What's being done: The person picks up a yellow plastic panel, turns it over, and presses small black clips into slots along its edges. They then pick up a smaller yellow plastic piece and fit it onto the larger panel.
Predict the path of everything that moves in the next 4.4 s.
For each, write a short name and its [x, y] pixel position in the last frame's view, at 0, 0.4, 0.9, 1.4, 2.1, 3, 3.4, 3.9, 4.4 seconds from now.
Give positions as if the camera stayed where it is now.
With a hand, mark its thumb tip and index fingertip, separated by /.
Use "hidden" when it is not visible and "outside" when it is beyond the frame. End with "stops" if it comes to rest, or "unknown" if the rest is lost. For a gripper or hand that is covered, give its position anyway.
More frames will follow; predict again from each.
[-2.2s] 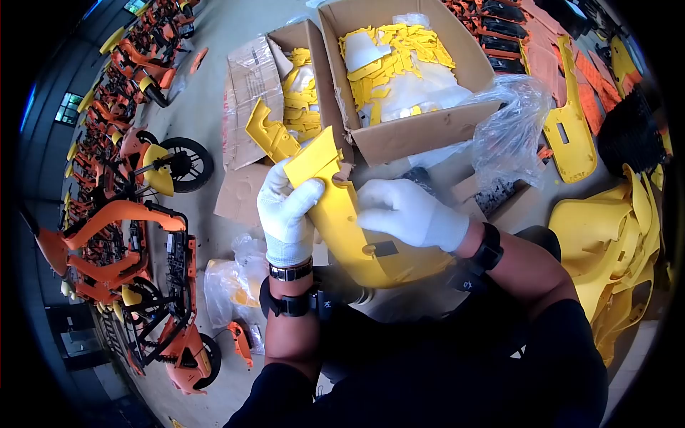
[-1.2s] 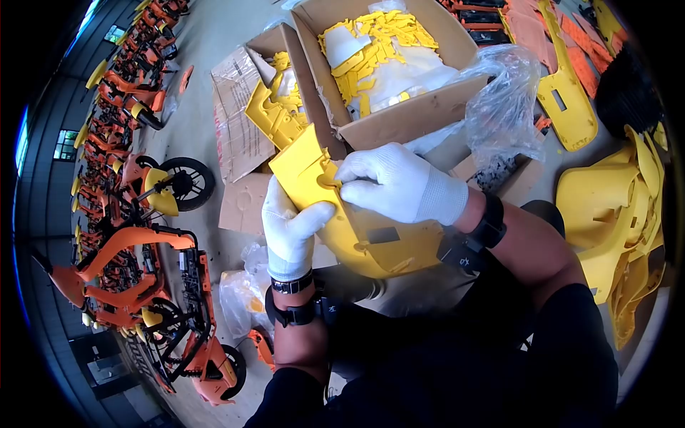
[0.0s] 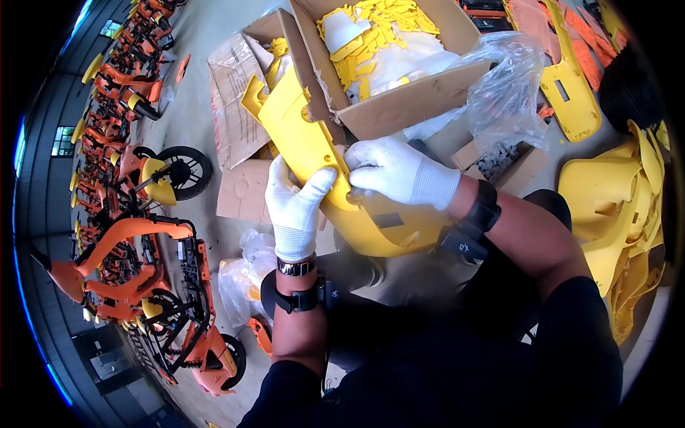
yellow plastic fairing panel: [337, 193] [332, 170] [325, 166] [303, 205] [613, 105] outside outside hidden hidden
yellow plastic fairing panel: [614, 244] [614, 244] [614, 244] [614, 244] [614, 244] [614, 244] [635, 326] [584, 271] [663, 216]
left hand: [328, 169]/[301, 145] [347, 181]/[314, 138] [344, 175]/[305, 137] [198, 197]/[190, 159] [281, 133]/[281, 117] [387, 131]/[383, 133] [370, 161]/[367, 154] [381, 175]/[368, 164] [390, 165]/[379, 149]
right hand: [353, 178]/[349, 178] [356, 168]/[354, 165] [358, 182]/[348, 163] [348, 245]/[356, 228] [585, 196]/[598, 183] [577, 419]/[579, 420] [563, 292]/[576, 286] [586, 239]/[589, 240] [653, 262]/[661, 236]

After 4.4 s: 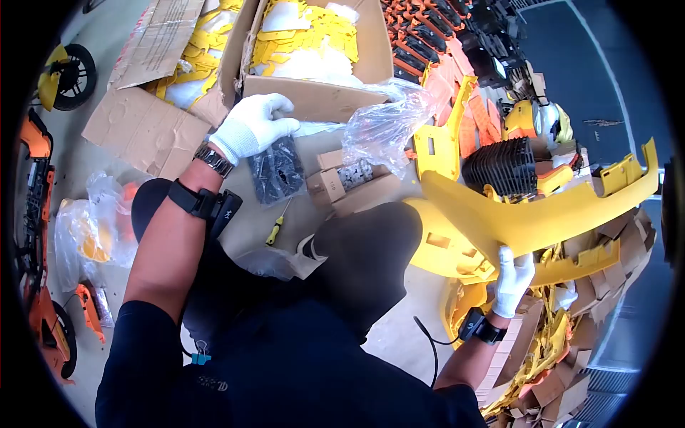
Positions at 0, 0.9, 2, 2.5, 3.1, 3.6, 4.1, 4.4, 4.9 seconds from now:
yellow plastic fairing panel: [514, 223] [356, 176] [219, 82] [239, 57] [213, 69] [239, 101] [243, 103] [245, 101] [263, 113]
left hand: [294, 124]/[286, 111] [223, 46]/[256, 46] [98, 76]/[106, 80] [117, 56]/[125, 58] [121, 53]/[131, 58] [139, 50]/[156, 62] [133, 53]/[155, 60] [143, 55]/[163, 65] [162, 49]/[181, 57]
right hand: [506, 246]/[512, 234] [531, 47]/[485, 50] [354, 178]/[354, 178] [330, 194]/[328, 193] [347, 192]/[349, 196] [310, 131]/[302, 116] [305, 133]/[311, 126] [313, 120]/[314, 113] [361, 52]/[365, 49]

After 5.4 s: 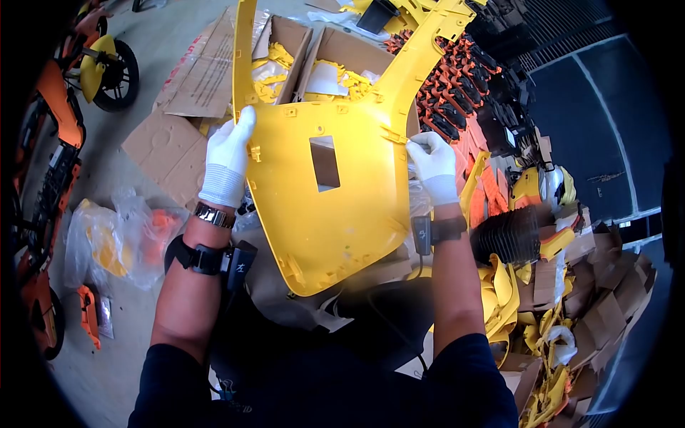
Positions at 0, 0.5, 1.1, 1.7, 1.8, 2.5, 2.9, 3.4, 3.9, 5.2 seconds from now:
yellow plastic fairing panel: [330, 193] [327, 193] [335, 199] [331, 200] [329, 198] [328, 209] [325, 229] [345, 219] [372, 178] [323, 182]
small white plastic clip: [408, 141] [407, 145] [421, 152] [408, 146] [403, 142] hidden hidden [418, 148] [414, 143] [380, 119]
small white plastic clip: hidden hidden hidden hidden hidden [309, 167] [288, 170] [287, 165] hidden [255, 136]
left hand: [248, 107]/[263, 119] [249, 106]/[263, 118] [249, 105]/[267, 114] [253, 104]/[264, 119] [250, 103]/[263, 118] [283, 118]/[288, 132] [286, 124]/[286, 134] [281, 138]/[284, 136] [281, 140]/[283, 137] [249, 108]/[252, 113]
right hand: [411, 143]/[413, 142] [410, 146]/[412, 145] [428, 152]/[419, 139] [405, 186]/[405, 172] [377, 225]/[376, 215] [315, 172]/[315, 165] [291, 172]/[295, 163] [290, 178]/[290, 164] [286, 179]/[285, 160] [354, 250]/[350, 233]

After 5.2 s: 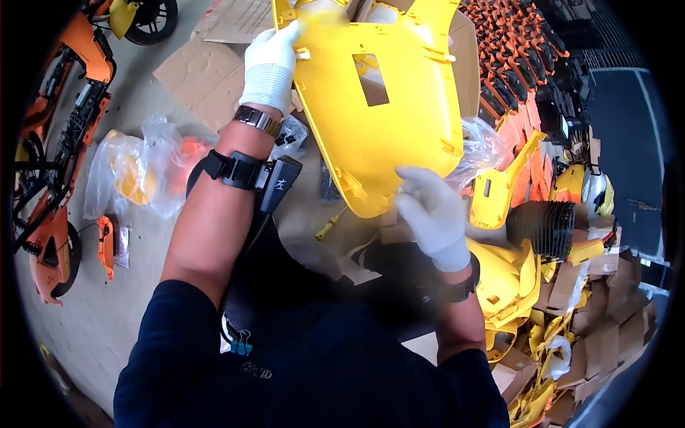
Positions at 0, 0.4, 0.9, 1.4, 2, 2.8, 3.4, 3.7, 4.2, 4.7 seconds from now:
yellow plastic fairing panel: [377, 116] [377, 103] [378, 99] [378, 92] [383, 103] [350, 96] [321, 95] [339, 101] [345, 89] [361, 96]
small white plastic clip: [451, 58] hidden hidden hidden [448, 49] hidden hidden hidden [408, 38] [432, 45]
small white plastic clip: [303, 55] [304, 49] [307, 49] [299, 49] [307, 52] [241, 41] [232, 43] [261, 47] [260, 56] [273, 51]
small white plastic clip: hidden [385, 180] [380, 179] [375, 178] [365, 192] [320, 168] [285, 187] [333, 186] [338, 177] [340, 183]
left hand: [299, 23]/[301, 31] [298, 19]/[296, 27] [295, 18]/[294, 23] [285, 15]/[287, 19] [295, 18]/[296, 21] [248, 11]/[252, 14] [242, 23]/[254, 31] [273, 17]/[273, 20] [266, 17]/[264, 20] [280, 13]/[280, 14]
right hand: [401, 198]/[399, 178] [394, 187]/[397, 177] [385, 182]/[393, 181] [376, 182]/[379, 164] [374, 202]/[358, 176] [473, 168]/[464, 166] [389, 213]/[389, 209] [386, 212]/[385, 210] [387, 211]/[386, 209] [448, 166]/[444, 162]

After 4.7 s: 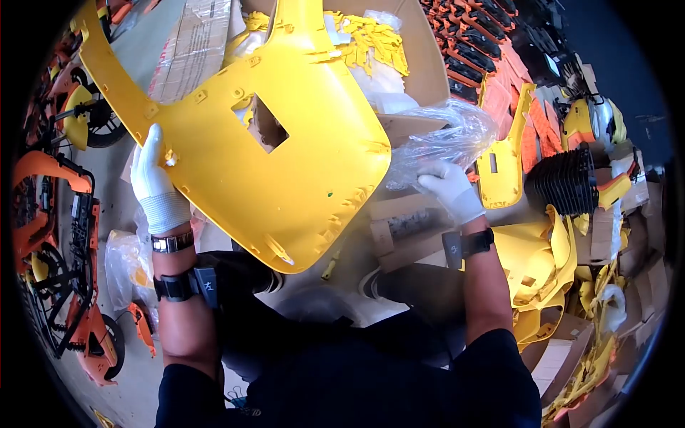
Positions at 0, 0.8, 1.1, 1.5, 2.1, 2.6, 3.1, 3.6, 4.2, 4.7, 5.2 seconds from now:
yellow plastic fairing panel: [278, 155] [293, 161] [292, 163] [298, 157] [298, 160] [285, 145] [281, 181] [232, 200] [238, 188] [226, 184] [219, 199]
small white plastic clip: [335, 53] [360, 51] [361, 51] [365, 47] [371, 40] hidden hidden hidden hidden hidden hidden
small white plastic clip: [170, 160] [173, 165] [168, 167] [163, 171] [172, 173] [161, 189] [167, 203] [162, 227] [195, 215] [188, 213] [179, 224]
small white plastic clip: [287, 259] [291, 270] [283, 276] [283, 275] [290, 276] [286, 259] [281, 285] [271, 276] hidden hidden hidden
small white plastic clip: [417, 178] [409, 164] [412, 169] [425, 167] [420, 164] hidden hidden hidden hidden hidden hidden
left hand: [152, 127]/[162, 117] [152, 129]/[165, 116] [150, 132]/[165, 118] [144, 134]/[161, 116] [157, 138]/[168, 123] [119, 144]/[130, 125] [114, 143]/[121, 133] [107, 172]/[100, 152] [163, 148]/[145, 126] [151, 152]/[133, 131] [140, 157]/[122, 131]
right hand: [422, 179]/[418, 174] [416, 169]/[416, 162] [421, 175]/[418, 166] [432, 168]/[425, 150] [427, 166]/[421, 147] [400, 133]/[402, 99] [389, 145]/[383, 114] [339, 171]/[335, 172] [336, 215]/[339, 203] [334, 216]/[337, 212] [340, 202]/[340, 200]

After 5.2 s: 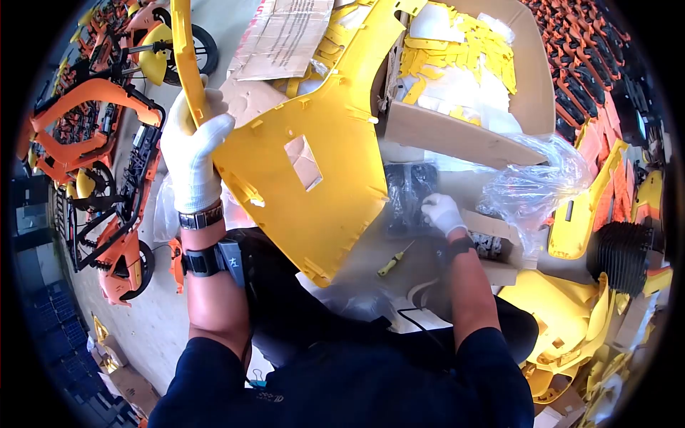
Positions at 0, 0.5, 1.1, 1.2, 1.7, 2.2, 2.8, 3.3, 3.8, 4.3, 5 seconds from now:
yellow plastic fairing panel: [310, 184] [358, 199] [383, 241] [395, 223] [455, 185] [445, 183] [431, 186] [427, 177] [426, 178] [429, 181] [432, 173]
small white plastic clip: hidden hidden [509, 163] [525, 151] [574, 150] [547, 140] [529, 143] [524, 123] [517, 125] [520, 134] [531, 129]
small white plastic clip: [257, 200] [263, 187] [264, 193] [270, 158] [357, 79] [356, 91] [344, 94] [335, 87] [334, 85] [340, 85] hidden
small white plastic clip: hidden hidden [331, 332] [332, 315] [357, 242] [371, 246] [370, 259] [373, 252] [375, 251] [374, 252] [369, 236]
bunch of small black clips: hidden [428, 232] [429, 308] [436, 297] [464, 265] [460, 253] [440, 239] [433, 244] [422, 252] [415, 254] [406, 252]
left hand: [224, 116]/[205, 80] [195, 103]/[200, 74] [207, 85]/[239, 66] [222, 87]/[260, 68] [375, 163]/[385, 141] [371, 171]/[382, 153] [364, 174]/[371, 158] [362, 169]/[367, 148] [360, 166]/[367, 147] [364, 162]/[370, 149] [352, 144]/[359, 138]
right hand: [423, 207]/[423, 205] [429, 245]/[428, 218] [490, 227]/[479, 211] [499, 217]/[488, 201] [540, 205]/[534, 193] [473, 257]/[475, 245] [446, 239]/[448, 233] [440, 243]/[432, 242] [431, 255]/[425, 247] [426, 254]/[420, 247] [419, 255]/[416, 251]

